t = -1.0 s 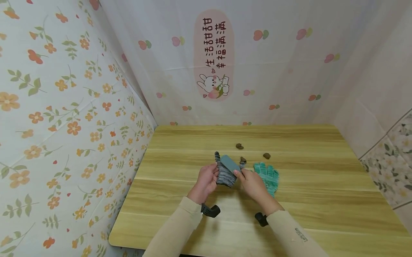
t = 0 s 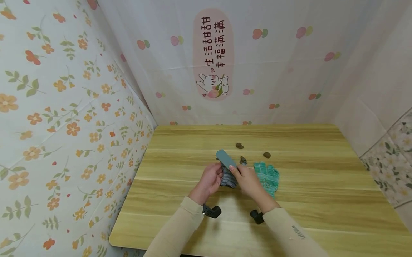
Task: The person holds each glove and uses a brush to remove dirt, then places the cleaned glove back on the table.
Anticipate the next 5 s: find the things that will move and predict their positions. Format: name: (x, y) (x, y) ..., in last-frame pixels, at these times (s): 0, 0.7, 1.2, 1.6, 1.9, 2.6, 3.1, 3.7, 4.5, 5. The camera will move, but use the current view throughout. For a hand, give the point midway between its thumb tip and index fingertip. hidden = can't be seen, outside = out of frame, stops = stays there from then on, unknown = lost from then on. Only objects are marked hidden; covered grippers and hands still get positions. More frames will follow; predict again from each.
right hand: (234, 172) (237, 177) (240, 177) (242, 177) (240, 175) (240, 176) (243, 177) (244, 173) (236, 175) (240, 176)

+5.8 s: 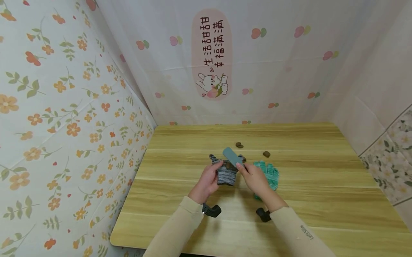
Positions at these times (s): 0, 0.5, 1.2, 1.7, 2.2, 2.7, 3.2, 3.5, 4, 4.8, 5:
blue-gray brush: (234, 159) (230, 162) (236, 163) (231, 161) (232, 165) (235, 166) (234, 164) (230, 164) (231, 167) (238, 159) (231, 162)

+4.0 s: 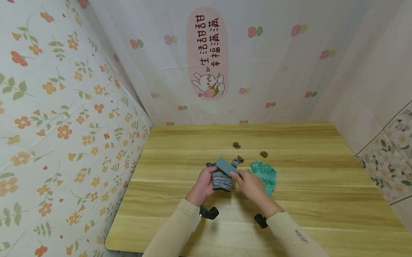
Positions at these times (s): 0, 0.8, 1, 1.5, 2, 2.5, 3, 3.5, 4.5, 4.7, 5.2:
blue-gray brush: (228, 168) (234, 160) (228, 163) (223, 169) (228, 170) (234, 162) (228, 169) (232, 170) (226, 167) (229, 167) (235, 166)
right hand: (238, 179) (240, 172) (236, 175) (230, 174) (237, 181) (240, 173) (236, 179) (242, 180) (234, 174) (236, 172) (243, 177)

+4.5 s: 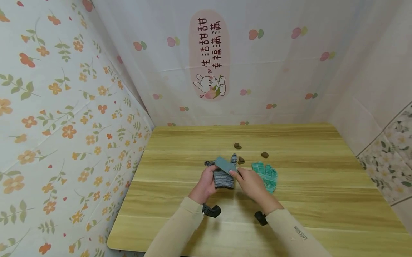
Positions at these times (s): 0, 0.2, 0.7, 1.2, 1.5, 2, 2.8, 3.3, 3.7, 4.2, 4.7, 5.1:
blue-gray brush: (227, 167) (230, 168) (236, 167) (232, 165) (230, 168) (234, 168) (239, 168) (242, 168) (246, 169) (239, 168) (243, 171) (248, 170)
small brown dirt clump: hidden hidden hidden hidden hidden hidden hidden (236, 171) (236, 172) (238, 175) (240, 178) (235, 178)
right hand: (235, 175) (237, 172) (244, 177) (241, 176) (239, 178) (243, 179) (248, 178) (251, 179) (254, 180) (247, 180) (251, 182) (256, 180)

